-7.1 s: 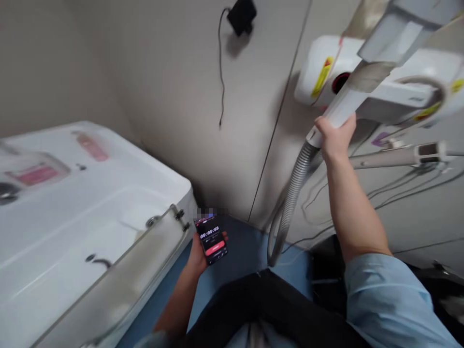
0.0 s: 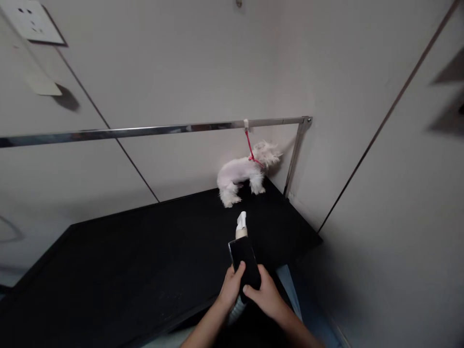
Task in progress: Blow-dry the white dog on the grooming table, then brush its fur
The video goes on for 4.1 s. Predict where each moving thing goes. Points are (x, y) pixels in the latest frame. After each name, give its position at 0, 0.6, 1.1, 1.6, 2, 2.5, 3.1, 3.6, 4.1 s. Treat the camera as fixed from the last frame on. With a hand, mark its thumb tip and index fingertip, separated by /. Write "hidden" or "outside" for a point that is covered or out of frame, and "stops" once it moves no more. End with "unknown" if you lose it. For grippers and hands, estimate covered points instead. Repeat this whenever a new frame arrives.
black smartphone: (244, 264) (283, 253) (302, 242) (301, 236) (297, 233) (296, 237) (297, 235) (306, 232) (299, 235)
white dryer nozzle with grey hose: (237, 243) (232, 251) (233, 245) (230, 246) (217, 248) (213, 251) (195, 254) (179, 260) (140, 286)
right hand: (244, 288)/(247, 274) (281, 271)/(286, 258) (297, 262)/(305, 252) (301, 252)/(307, 246) (294, 250)/(302, 241) (297, 251)/(299, 244) (310, 241)/(298, 240) (312, 224)/(310, 237) (248, 255)/(253, 234)

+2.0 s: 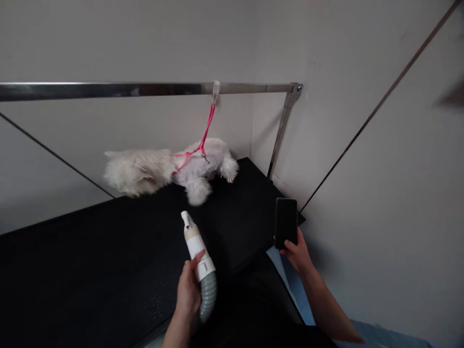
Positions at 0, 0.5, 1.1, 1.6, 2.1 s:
black smartphone: (286, 223) (286, 229) (286, 225) (292, 216) (286, 221)
white dryer nozzle with grey hose: (196, 248) (192, 254) (169, 262) (146, 273) (89, 322)
left hand: (193, 256)/(205, 252) (186, 263)/(199, 258) (182, 272)/(178, 263) (161, 284)/(155, 276) (110, 323)/(109, 311)
right hand: (282, 239)/(289, 226) (286, 241)/(286, 230) (298, 228)/(285, 225) (296, 207)/(294, 218) (233, 247)/(238, 224)

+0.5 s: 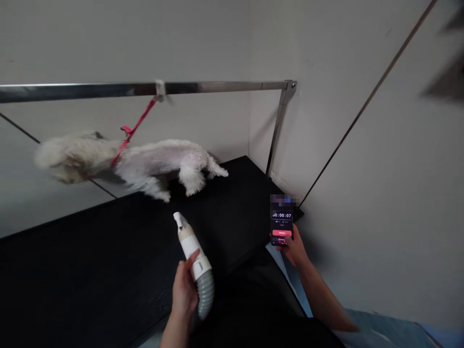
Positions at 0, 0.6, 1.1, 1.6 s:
black smartphone: (282, 221) (283, 218) (289, 210) (283, 215)
white dryer nozzle with grey hose: (192, 248) (170, 256) (148, 267) (94, 312)
left hand: (187, 256)/(199, 252) (183, 266)/(179, 258) (163, 277)/(157, 270) (115, 312)/(113, 303)
right hand: (283, 233)/(284, 224) (295, 221)/(282, 220) (294, 202)/(292, 213) (233, 242)/(237, 220)

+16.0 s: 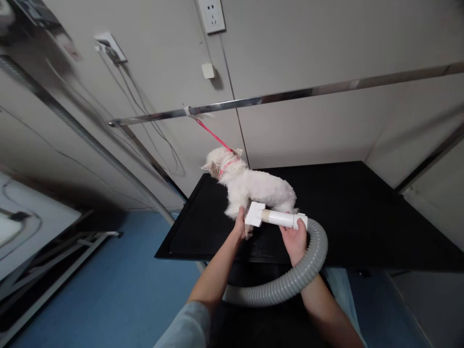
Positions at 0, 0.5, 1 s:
right hand: (298, 218)/(296, 214) (301, 225)/(298, 218) (273, 235)/(280, 215)

